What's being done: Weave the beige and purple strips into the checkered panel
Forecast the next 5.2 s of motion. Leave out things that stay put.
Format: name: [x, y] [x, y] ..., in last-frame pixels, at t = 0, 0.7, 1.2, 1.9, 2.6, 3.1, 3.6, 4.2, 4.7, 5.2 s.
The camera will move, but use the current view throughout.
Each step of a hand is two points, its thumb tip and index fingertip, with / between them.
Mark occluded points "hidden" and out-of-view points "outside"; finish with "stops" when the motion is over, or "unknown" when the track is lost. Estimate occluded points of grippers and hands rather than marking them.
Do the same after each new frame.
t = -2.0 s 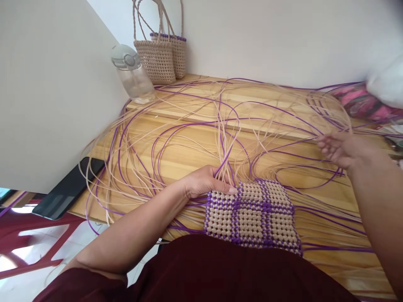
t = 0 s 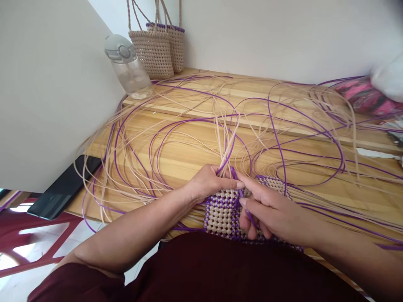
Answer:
beige and purple checkered woven panel: [234, 211] [251, 211] [252, 212] [251, 214] [249, 215] [249, 215] [250, 214] [252, 216] [235, 212] [253, 213]
long purple strip: [281, 155] [291, 140] [294, 146] [295, 152] [297, 156] [306, 158] [298, 157] [297, 157] [296, 152] [294, 137]
long beige strip: hidden [246, 158] [241, 166] [320, 181] [329, 180] [330, 183] [335, 180] [345, 179] [350, 169] [353, 164]
left hand: [247, 189]/[238, 185] [243, 186]/[230, 185] [246, 187]/[233, 186] [243, 180]/[240, 180] [246, 176]/[238, 181] [245, 177]/[238, 181] [248, 180]/[237, 183] [247, 180]/[239, 181] [246, 179]/[238, 182] [249, 187]/[238, 184]
right hand: [239, 197]/[235, 172] [250, 171]/[250, 178] [242, 165]/[246, 169] [245, 179]/[253, 187] [240, 190]/[252, 196] [247, 192]/[259, 198] [246, 189]/[263, 202] [250, 183]/[267, 198] [246, 218]/[241, 201] [247, 173]/[246, 178]

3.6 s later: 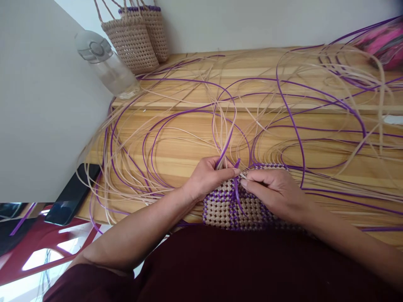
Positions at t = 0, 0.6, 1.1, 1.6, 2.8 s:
beige and purple checkered woven panel: [248, 206] [250, 208] [231, 206] [250, 206] [249, 204]
long purple strip: [298, 138] [298, 140] [295, 134] [290, 116] [271, 90]
long beige strip: [348, 161] [360, 160] [367, 146] [370, 141] hidden
right hand: [243, 181]/[264, 193] [246, 174]/[266, 188] [244, 211]/[238, 194] [242, 163]/[242, 168] unknown

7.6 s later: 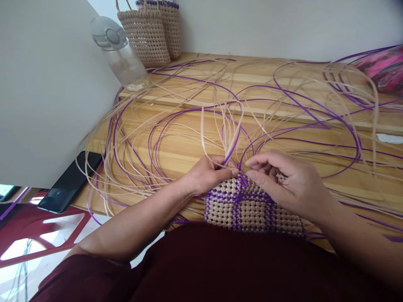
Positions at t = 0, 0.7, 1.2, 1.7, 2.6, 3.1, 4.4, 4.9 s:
beige and purple checkered woven panel: [252, 208] [253, 202] [254, 203] [255, 201] [250, 208] [249, 207] [252, 207] [254, 201]
long purple strip: [290, 130] [293, 124] [293, 124] [293, 124] [282, 128] [283, 127] [289, 127] [262, 62]
long beige strip: [203, 136] [198, 134] [163, 129] [184, 135] [193, 136] [195, 138] [200, 135] [203, 136]
bunch of beige and purple strips: [230, 141] [225, 119] [229, 118] [230, 119] [229, 142] [228, 142] [229, 142] [227, 145]
left hand: [243, 173]/[239, 176] [246, 176]/[239, 171] [241, 179]/[239, 170] [247, 184]/[237, 171] [243, 174]/[240, 174] [244, 177]/[239, 177] [247, 169]/[239, 177] [248, 173]/[239, 179]
right hand: [250, 176]/[246, 169] [231, 163]/[226, 170] [224, 168]/[217, 174] [223, 168]/[217, 172] [252, 191]/[252, 185] [264, 203]/[261, 201] [251, 186]/[254, 198] [228, 119]/[238, 125]

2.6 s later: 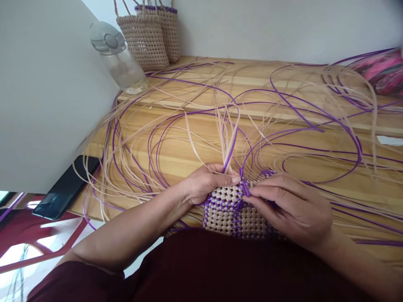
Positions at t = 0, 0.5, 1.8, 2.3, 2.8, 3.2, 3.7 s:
beige and purple checkered woven panel: [249, 215] [248, 214] [251, 213] [253, 207] [252, 207] [252, 208] [252, 211]
long purple strip: [280, 133] [281, 132] [288, 132] [260, 67] [289, 104] stops
long beige strip: [191, 140] [193, 143] [199, 140] [201, 140] [199, 138] [198, 139] [202, 139]
left hand: [241, 180]/[239, 179] [243, 182]/[238, 182] [246, 174]/[238, 182] [247, 179]/[237, 183] [243, 170]/[239, 179] [243, 173]/[237, 178] [241, 182]/[235, 182]
right hand: [251, 197]/[250, 191] [263, 210]/[260, 207] [250, 191]/[254, 203] [227, 122]/[236, 129] [231, 134]/[235, 146] [226, 161]/[233, 171] [228, 154]/[234, 161]

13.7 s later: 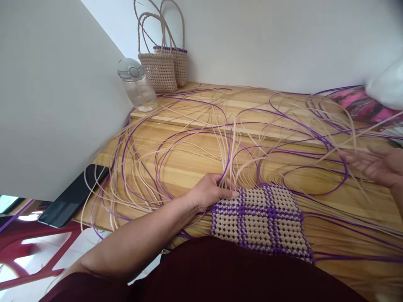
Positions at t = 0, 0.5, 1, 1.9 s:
long beige strip: [242, 168] [237, 174] [243, 171] [265, 151]

